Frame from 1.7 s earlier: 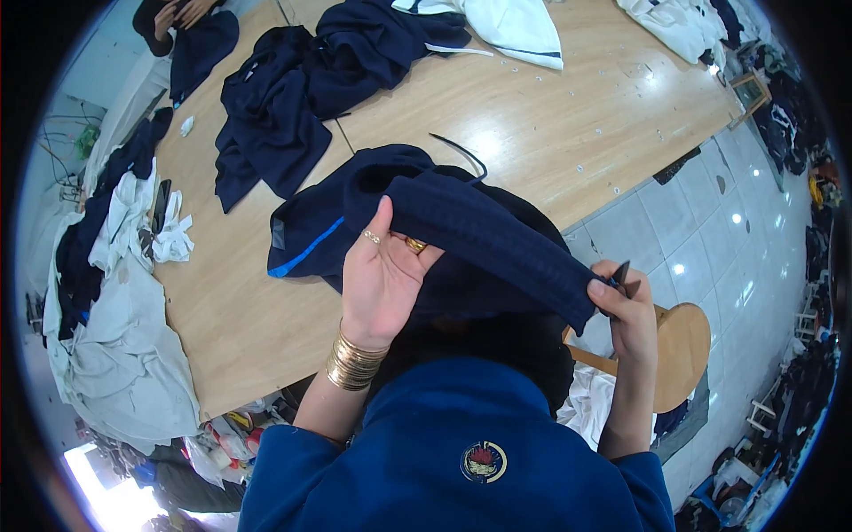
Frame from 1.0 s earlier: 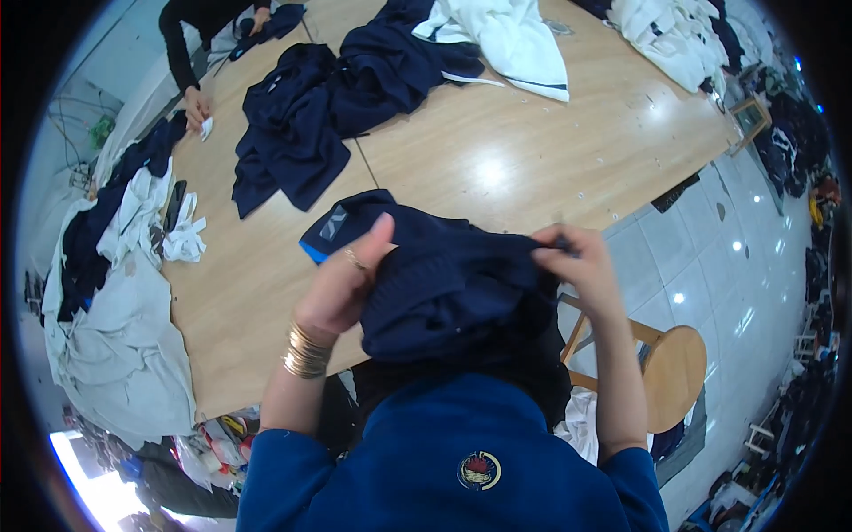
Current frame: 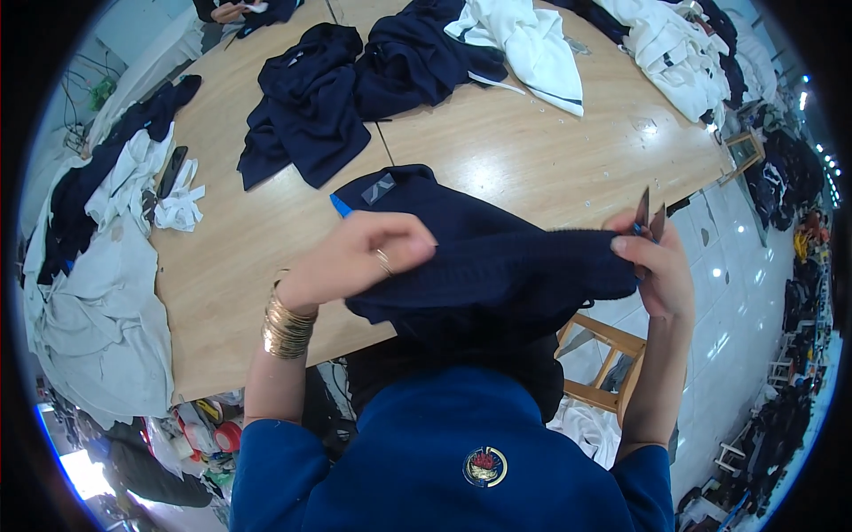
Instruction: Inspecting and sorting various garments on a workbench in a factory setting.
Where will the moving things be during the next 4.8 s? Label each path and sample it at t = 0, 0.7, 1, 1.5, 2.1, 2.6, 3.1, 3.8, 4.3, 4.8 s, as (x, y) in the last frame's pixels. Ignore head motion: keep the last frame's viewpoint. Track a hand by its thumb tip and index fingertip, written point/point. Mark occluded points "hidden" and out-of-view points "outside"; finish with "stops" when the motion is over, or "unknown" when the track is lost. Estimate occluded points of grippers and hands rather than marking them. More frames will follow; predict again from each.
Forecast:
navy shorts with blue stripe: (473, 263) (473, 257) (361, 191) (373, 240) (373, 240) (373, 240) (411, 233) (424, 241) (428, 244) (434, 248)
blue thread snips: (647, 229) (637, 139) outside (526, 152) (515, 166) stops
white fabric strip: hidden hidden hidden hidden (176, 223) (383, 304) (464, 274) (488, 264) (494, 268) (472, 279)
left hand: (419, 237)/(420, 254) (445, 298)/(453, 279) (339, 206)/(346, 180) (234, 247)/(231, 242) (188, 217)/(190, 224) (351, 304)/(353, 303) (335, 192)/(333, 194) (402, 226)/(382, 228) (409, 224)/(401, 217) (409, 233)/(414, 202)
right hand: (613, 239)/(606, 224) (603, 156)/(596, 141) (414, 4)/outside (528, 160)/(535, 138) (565, 204)/(565, 188) (384, 305)/(356, 287) (473, 278)/(452, 268) (484, 262)/(474, 244) (483, 263)/(479, 247) (470, 271)/(454, 261)

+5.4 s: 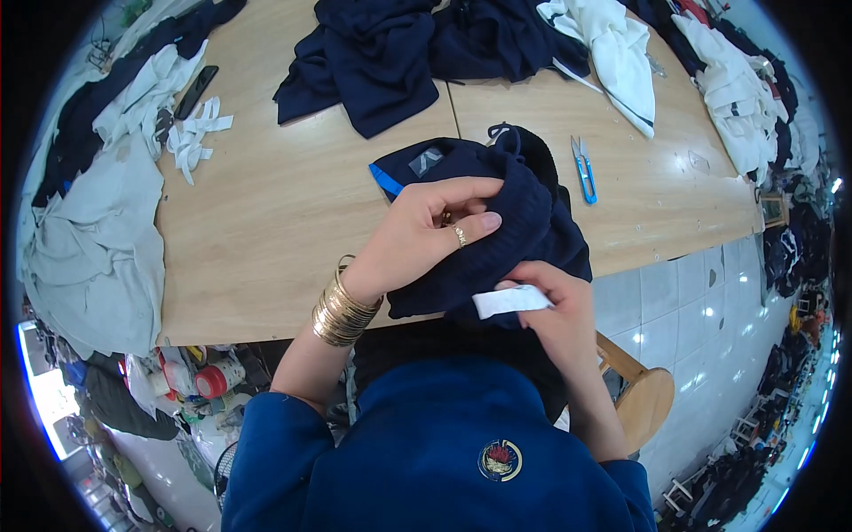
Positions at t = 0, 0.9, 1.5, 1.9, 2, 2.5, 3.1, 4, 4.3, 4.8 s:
navy shorts with blue stripe: (503, 237) (500, 225) (493, 239) (484, 237) (481, 237) (483, 240) (479, 243) (497, 236) (494, 233) (552, 220)
white fabric strip: (513, 301) (537, 295) (533, 354) (523, 273) (561, 257) (610, 271) (620, 260) (625, 246) (577, 285) (541, 309)
left hand: (493, 225)/(497, 187) (477, 304)/(477, 280) (428, 313)/(444, 306) (422, 329)/(428, 318) (409, 328)/(410, 310) (375, 322)/(371, 302) (386, 323)/(385, 300) (457, 312)/(456, 291) (476, 312)/(472, 290) (517, 288)/(522, 243)
right hand: (507, 290)/(502, 278) (524, 274)/(535, 293) (524, 317)/(533, 311) (509, 255)/(501, 226) (530, 231)/(532, 210) (574, 224)/(579, 206) (590, 222)/(589, 201) (594, 223)/(595, 202) (576, 286)/(582, 259) (537, 299)/(555, 277)

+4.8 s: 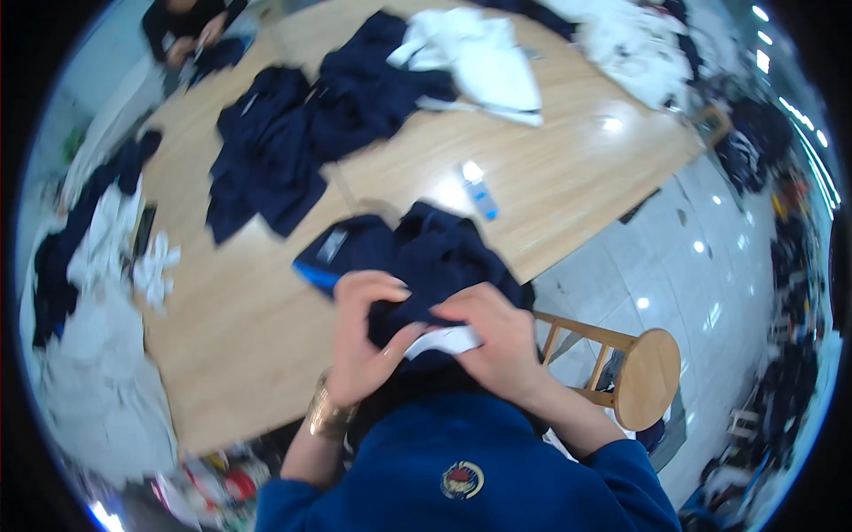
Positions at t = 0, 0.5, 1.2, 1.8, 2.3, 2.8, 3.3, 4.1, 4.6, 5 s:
navy shorts with blue stripe: (433, 259) (507, 284) (443, 339) (421, 347) (341, 271) (364, 304) (370, 309) (358, 263) (358, 257) (360, 253)
white fabric strip: (442, 342) (425, 314) (441, 239) (402, 266) (406, 281) (408, 289) (410, 289) (412, 289) (406, 293) (400, 288)
left hand: (418, 331)/(400, 294) (431, 313)/(418, 257) (453, 296)/(436, 245) (374, 226)/(357, 176) (409, 278)/(413, 265) (399, 263)/(411, 259) (426, 246)/(420, 253) (416, 283)/(419, 282) (401, 275)/(406, 286) (406, 284)/(399, 274)
right hand: (439, 334)/(441, 310) (418, 302)/(433, 284) (445, 263)/(450, 262) (413, 294)/(411, 277) (408, 301)/(414, 294) (417, 293)/(419, 286) (410, 291)/(413, 279) (407, 266)/(410, 262) (411, 283)/(414, 279) (410, 285)/(416, 280)

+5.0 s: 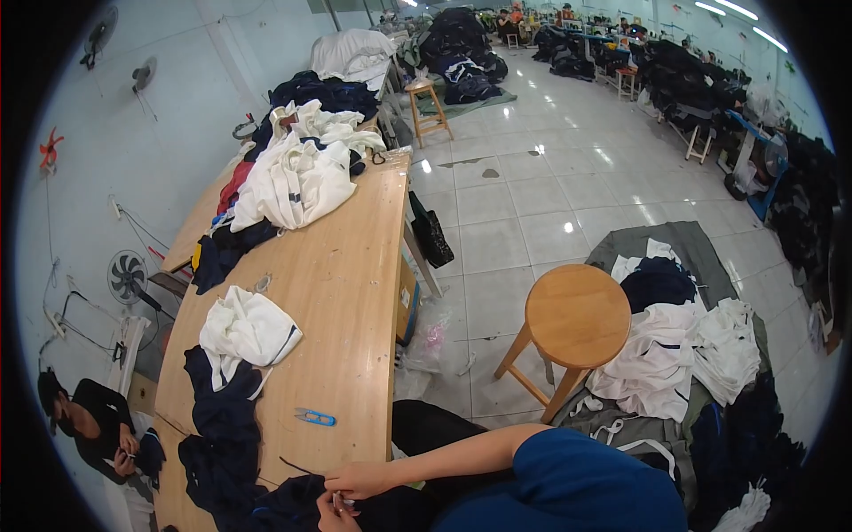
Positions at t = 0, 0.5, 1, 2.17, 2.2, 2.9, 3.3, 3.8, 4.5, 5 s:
white fabric strip: (341, 503) (345, 502) (332, 493) (338, 492) (345, 489) hidden hidden (341, 525) outside (345, 518)
left hand: (339, 499)/(334, 497) (335, 501)/(341, 491) (329, 496)/(336, 498) (329, 511)/(335, 509) (335, 508)/(339, 507) (333, 520)/(333, 516) (327, 523)/(332, 512) (338, 522)/(345, 515) (350, 528)/(355, 530) (344, 517)/(340, 515)
right hand: (344, 496)/(342, 492) (345, 497)/(334, 493) (322, 479)/(328, 485) (314, 451)/(322, 462) (318, 455)/(326, 464) (333, 529)/(339, 523) (329, 528)/(337, 521) (325, 516)/(335, 513) (358, 528)/(355, 522) (349, 516)/(344, 507)

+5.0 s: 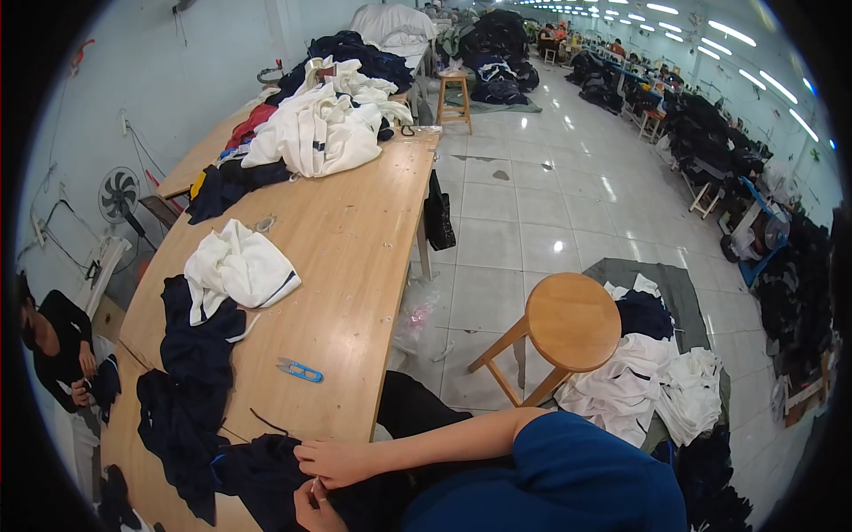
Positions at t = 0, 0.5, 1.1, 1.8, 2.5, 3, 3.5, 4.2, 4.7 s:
navy shorts with blue stripe: (280, 481) (284, 481) (293, 489) (268, 481) (265, 480) (271, 496) (289, 494) (258, 138) (282, 146)
white fabric strip: (317, 485) (321, 480) (306, 519) (317, 486) (316, 492) (231, 514) (266, 483) hidden hidden
left hand: (316, 484)/(312, 482) (314, 486)/(317, 477) (289, 518)/(297, 519) (307, 490)/(313, 488) (320, 491)/(306, 486) (282, 494)/(269, 487) (265, 516)/(232, 475) (308, 475)/(303, 466) (343, 500)/(323, 488)
right hand: (320, 484)/(316, 473) (326, 483)/(321, 475) (318, 400)/(321, 397) (319, 479)/(318, 470) (309, 477)/(313, 469) (301, 502)/(292, 492) (327, 527)/(305, 508) (315, 47)/(317, 41) (386, 349)/(383, 333)

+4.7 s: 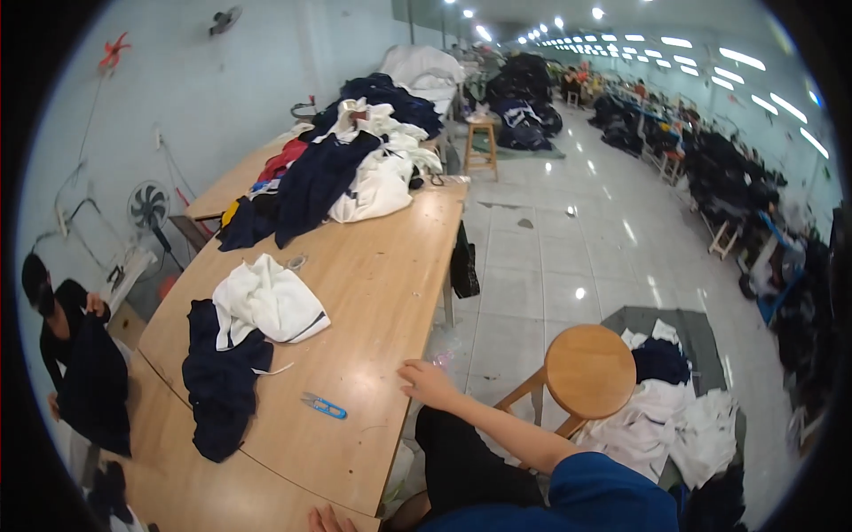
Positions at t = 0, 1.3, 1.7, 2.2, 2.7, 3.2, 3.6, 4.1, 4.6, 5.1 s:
left hand: (346, 522)/(327, 508) outside outside outside outside outside outside outside outside/(268, 531) outside
right hand: (403, 384)/(401, 369) (370, 370)/(362, 352) (372, 368)/(361, 351) stops

